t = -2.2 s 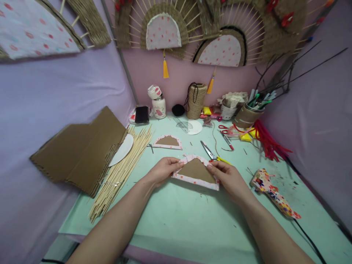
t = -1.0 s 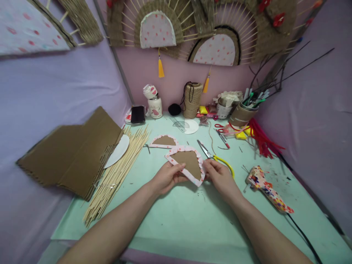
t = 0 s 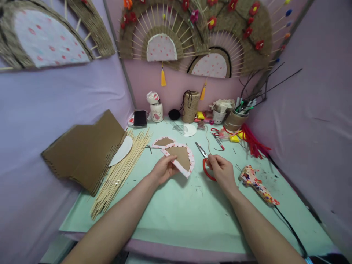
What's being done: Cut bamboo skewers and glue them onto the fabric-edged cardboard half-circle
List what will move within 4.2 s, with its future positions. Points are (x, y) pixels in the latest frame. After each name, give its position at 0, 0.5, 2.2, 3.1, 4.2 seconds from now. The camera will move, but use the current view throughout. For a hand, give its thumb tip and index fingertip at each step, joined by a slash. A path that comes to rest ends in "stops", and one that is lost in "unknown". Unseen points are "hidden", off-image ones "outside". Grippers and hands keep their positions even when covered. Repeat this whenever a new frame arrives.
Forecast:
fabric-edged cardboard half-circle: (180, 158) (178, 156) (170, 151) (173, 159) (172, 162)
scissors with red and yellow handles: (207, 157) (206, 158) hidden (200, 158) (199, 160)
left hand: (177, 156)/(180, 152) (179, 156)/(180, 153) (168, 150)/(170, 145) (172, 157)/(174, 151) (171, 159)/(174, 152)

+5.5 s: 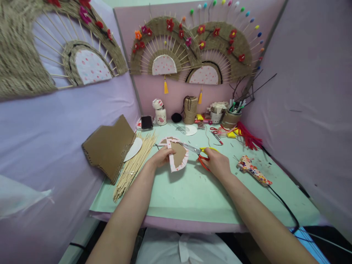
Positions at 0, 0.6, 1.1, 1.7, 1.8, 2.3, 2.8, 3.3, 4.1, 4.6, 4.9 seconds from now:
fabric-edged cardboard half-circle: (177, 155) (178, 158) (176, 159) (179, 162) (178, 162) (178, 163) (179, 167) (179, 164) (185, 155) (182, 150) (176, 147)
scissors with red and yellow handles: (200, 153) (200, 153) (199, 154) (198, 154) (199, 154) (198, 154) (198, 155) (204, 150) (218, 156) (218, 156) (209, 153)
left hand: (176, 152)/(178, 148) (177, 155)/(179, 151) (176, 155)/(179, 152) (178, 159)/(181, 155) (178, 159)/(181, 155) (177, 160)/(181, 155) (179, 164)/(182, 159) (178, 162)/(183, 157) (186, 155)/(188, 150) (182, 149)/(183, 144) (175, 146)/(176, 140)
right hand: (200, 157)/(204, 154) (201, 157)/(203, 152) (200, 158)/(204, 157) (199, 159)/(202, 155) (199, 159)/(203, 157) (198, 160)/(202, 155) (198, 160)/(201, 157) (202, 155)/(207, 155) (188, 147)/(188, 144) (197, 145)/(198, 147) (210, 158)/(212, 156)

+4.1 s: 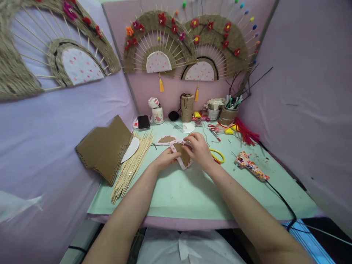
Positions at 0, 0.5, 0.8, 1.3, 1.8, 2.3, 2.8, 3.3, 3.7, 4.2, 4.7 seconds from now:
fabric-edged cardboard half-circle: (182, 154) (179, 149) (173, 146) (171, 147) (173, 152) (176, 155) (175, 158) (169, 143) (166, 138) (167, 137) (170, 140)
scissors with red and yellow handles: (213, 154) (213, 154) (206, 151) (198, 142) (198, 147) (198, 149) (197, 151) (202, 146) (193, 148) (195, 146) (196, 147)
left hand: (184, 153)/(185, 149) (179, 148)/(181, 143) (172, 145)/(173, 139) (169, 145)/(170, 140) (172, 150)/(174, 144) (174, 153)/(177, 147) (173, 154)/(176, 149) (168, 142)/(170, 137) (166, 138)/(167, 133) (169, 141)/(167, 139) (175, 146)/(171, 147)
right hand: (185, 145)/(184, 143) (194, 143)/(195, 145) (208, 156)/(210, 154) (197, 149)/(203, 144) (201, 152)/(202, 146) (201, 155)/(199, 148) (201, 156)/(200, 152) (199, 153)/(206, 148) (192, 154)/(198, 148) (194, 152)/(201, 147) (197, 152)/(201, 149)

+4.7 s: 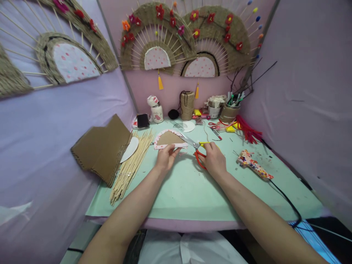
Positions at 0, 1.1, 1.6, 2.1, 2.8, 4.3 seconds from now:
left hand: (175, 145)/(171, 147) (176, 146)/(173, 144) (174, 144)/(170, 145) (178, 146)/(174, 145) (178, 146)/(175, 144) (178, 148)/(178, 143)

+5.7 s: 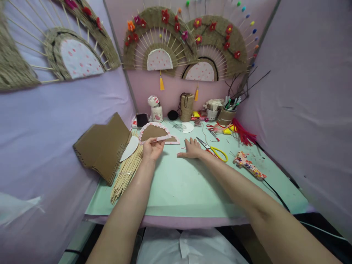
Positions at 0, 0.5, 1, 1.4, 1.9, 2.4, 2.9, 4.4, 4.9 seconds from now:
fabric-edged cardboard half-circle: (155, 133) (153, 133) (163, 136) (174, 140) (182, 146) (189, 155) (189, 161) (193, 162) (193, 162)
large brown cardboard sheet: (103, 147) (103, 147) (103, 147) (103, 147) (103, 147) (103, 147) (103, 147) (103, 139) (109, 138)
left hand: (157, 139)/(154, 135) (156, 139)/(152, 136) (166, 142)/(164, 135) (177, 146)/(176, 140) (174, 141)/(174, 141) (182, 148)/(181, 152) (179, 146)/(178, 146) (122, 139)/(125, 133) (113, 138)/(118, 132)
right hand: (178, 155)/(184, 139) (205, 181)/(198, 181) (245, 229)/(261, 241) (187, 139)/(186, 142) (193, 140)/(191, 144) (191, 146)/(191, 150) (191, 149)/(192, 155) (190, 152)/(189, 152) (171, 148)/(170, 142)

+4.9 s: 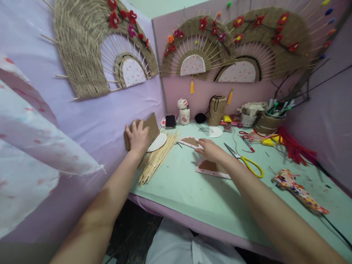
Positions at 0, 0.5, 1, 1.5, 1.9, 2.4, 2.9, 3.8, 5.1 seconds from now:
large brown cardboard sheet: (144, 133) (144, 137) (142, 139) (145, 140) (149, 139) (147, 138) (146, 136) (143, 134) (143, 134)
bunch of bamboo skewers: (158, 158) (158, 158) (157, 158) (159, 159) (159, 159) (158, 159) (161, 156) (161, 156) (164, 153)
white paper half-circle: (158, 142) (158, 142) (161, 141) (167, 142) (166, 140) (161, 142) (163, 136) stops
left hand: (147, 133)/(150, 129) (141, 129)/(144, 126) (136, 125)/(138, 127) (140, 126)/(141, 127) (141, 123)/(144, 123) (141, 121)/(143, 122) unknown
right hand: (195, 149)/(194, 143) (167, 149)/(165, 146) (144, 160)/(147, 158) (147, 161)/(152, 158) (153, 159)/(157, 156) (162, 157)/(164, 156) (171, 161)/(171, 158) (193, 169)/(192, 168) (198, 168)/(198, 170)

